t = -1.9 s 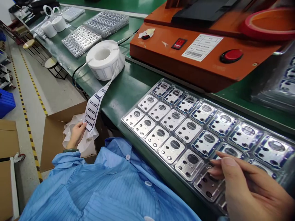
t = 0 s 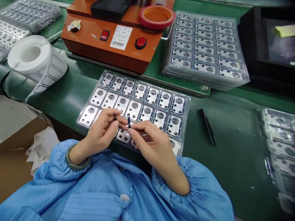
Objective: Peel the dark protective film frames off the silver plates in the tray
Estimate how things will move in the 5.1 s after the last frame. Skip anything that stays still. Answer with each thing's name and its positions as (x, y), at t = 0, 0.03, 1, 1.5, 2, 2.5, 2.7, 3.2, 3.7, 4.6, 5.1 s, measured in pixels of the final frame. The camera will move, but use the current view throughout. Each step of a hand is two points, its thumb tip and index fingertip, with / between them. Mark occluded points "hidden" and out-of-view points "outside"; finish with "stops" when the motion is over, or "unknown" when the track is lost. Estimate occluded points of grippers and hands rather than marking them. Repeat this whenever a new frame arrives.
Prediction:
silver plate with holes: (134, 110) (134, 110) (134, 110) (134, 110) (134, 110) (134, 110) (134, 110) (134, 110) (134, 110) (148, 104) (147, 106)
dark film frame: (124, 121) (124, 121) (133, 120) (135, 113) (135, 110) (135, 111) (135, 111) (136, 110) (136, 109) (146, 110) (148, 108)
left hand: (118, 123)/(122, 114) (119, 123)/(123, 114) (126, 113)/(123, 117) (128, 111)/(128, 113) (129, 110)/(129, 111) (129, 109)/(129, 110) (129, 110)/(129, 110) (127, 111)/(129, 111) (127, 112)/(128, 111) (129, 109)/(135, 105) (141, 112)/(141, 109)
right hand: (130, 130)/(129, 130) (131, 130)/(129, 131) (141, 119)/(140, 125) (139, 115)/(137, 119) (139, 115)/(137, 119) (139, 115)/(137, 118) (139, 115)/(137, 118) (139, 116)/(136, 118) (140, 118)/(138, 121) (150, 117)/(151, 114) (150, 119)/(153, 116)

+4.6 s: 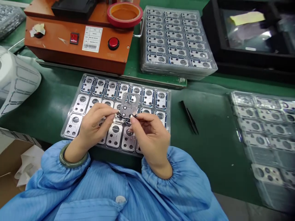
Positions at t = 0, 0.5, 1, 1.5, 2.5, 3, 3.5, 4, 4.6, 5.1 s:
silver plate with holes: (130, 106) (129, 108) (125, 111) (123, 113) (117, 119) (115, 120) (114, 118) (114, 118) (114, 120) (123, 132)
dark film frame: (128, 114) (130, 111) (125, 114) (124, 115) (118, 120) (117, 121) (116, 118) (115, 118) (115, 120) (123, 132)
left hand: (111, 115)/(116, 110) (123, 116)/(123, 113) (120, 117)/(119, 119) (117, 117)/(117, 120) (109, 114)/(114, 117) (106, 113)/(111, 117) (107, 111)/(110, 115) (105, 109)/(109, 115) (106, 110)/(109, 117) (121, 123)/(120, 131)
right hand: (133, 119)/(133, 117) (134, 121)/(135, 119) (131, 123)/(132, 122) (130, 125)/(131, 124) (125, 129)/(126, 129) (124, 130)/(124, 131) (128, 133)/(121, 126) (132, 128)/(130, 119) (125, 129)/(122, 133) (131, 125)/(129, 134)

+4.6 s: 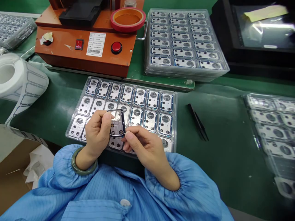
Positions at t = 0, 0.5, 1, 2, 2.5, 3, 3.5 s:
silver plate with holes: (116, 123) (125, 136) (127, 150) (119, 130) (123, 130) (121, 121) (121, 121)
dark film frame: (117, 123) (125, 136) (127, 150) (119, 130) (123, 130) (121, 121) (121, 121)
left hand: (108, 114)/(112, 120) (123, 127)/(121, 134) (131, 134)/(124, 133) (110, 121)/(112, 121) (110, 127)/(112, 123) (109, 114)/(108, 113) (110, 113)/(109, 112)
right hand: (126, 133)/(124, 137) (132, 129)/(131, 138) (127, 137)/(130, 146) (125, 132)/(124, 133) (127, 131)/(125, 133) (135, 128)/(128, 133) (133, 130)/(131, 132)

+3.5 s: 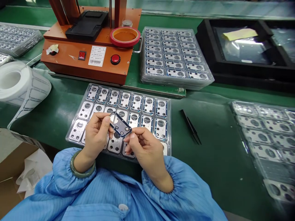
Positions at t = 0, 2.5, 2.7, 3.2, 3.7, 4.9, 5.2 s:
white roll of backing tape with dark frames: (20, 84) (31, 85) (30, 85) (27, 85) (26, 86) (13, 88) (21, 86)
silver plate with holes: (120, 125) (121, 117) stops
dark film frame: (120, 125) (121, 117) stops
dark film frame: hidden hidden hidden (6, 155) outside outside outside
left hand: (109, 118)/(109, 116) (41, 148)/(32, 147) (26, 154)/(20, 149) (4, 162)/(4, 155) (2, 158)/outside outside outside

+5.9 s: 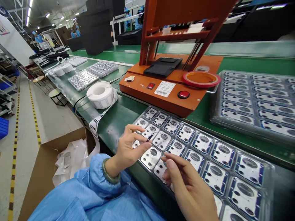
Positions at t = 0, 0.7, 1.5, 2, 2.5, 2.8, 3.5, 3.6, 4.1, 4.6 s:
clear plastic tray of silver plates: (185, 156) (185, 156) (180, 158) (194, 165) stops
dark film frame: (148, 138) (172, 155) (183, 163) (183, 165) (180, 161) (176, 157) (175, 156) stops
left hand: (149, 144)/(147, 143) (166, 154)/(163, 153) (135, 141)/(135, 137) (163, 159)/(166, 160) (168, 159)/(168, 163) (167, 156)/(167, 159) stops
right hand: (166, 162)/(164, 158) (182, 167)/(179, 164) (192, 176)/(189, 182) (191, 175)/(189, 182) (192, 170)/(190, 175) (184, 162)/(183, 165) (183, 163)/(181, 167) stops

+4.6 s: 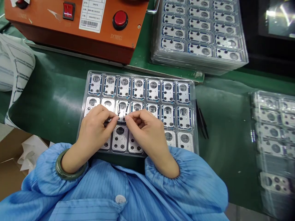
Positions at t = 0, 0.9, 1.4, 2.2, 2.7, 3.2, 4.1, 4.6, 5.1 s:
clear plastic tray of silver plates: (138, 112) (138, 112) (138, 112) (138, 112) (138, 112) (138, 112) (137, 111) (138, 111) (157, 105)
silver plate with holes: (122, 110) (122, 110) (122, 110) (124, 110) (125, 109) (273, 116) (292, 128) (289, 127) (292, 128)
dark film frame: (122, 111) (122, 111) (122, 111) (124, 112) (126, 112) (284, 119) outside outside outside
left hand: (115, 117)/(114, 119) (115, 118)/(114, 120) (115, 119)/(114, 119) (114, 118)/(114, 119) (115, 122)/(110, 111) (127, 154)/(127, 155) (125, 153)/(126, 149) (125, 151)/(126, 149) (131, 149)/(134, 137)
right hand: (128, 118)/(127, 122) (131, 118)/(127, 121) (129, 118)/(127, 121) (128, 121)/(130, 122) (132, 126)/(132, 128) (253, 130)/(265, 135) (271, 138)/(283, 145) (267, 137)/(282, 146) (270, 139)/(282, 148)

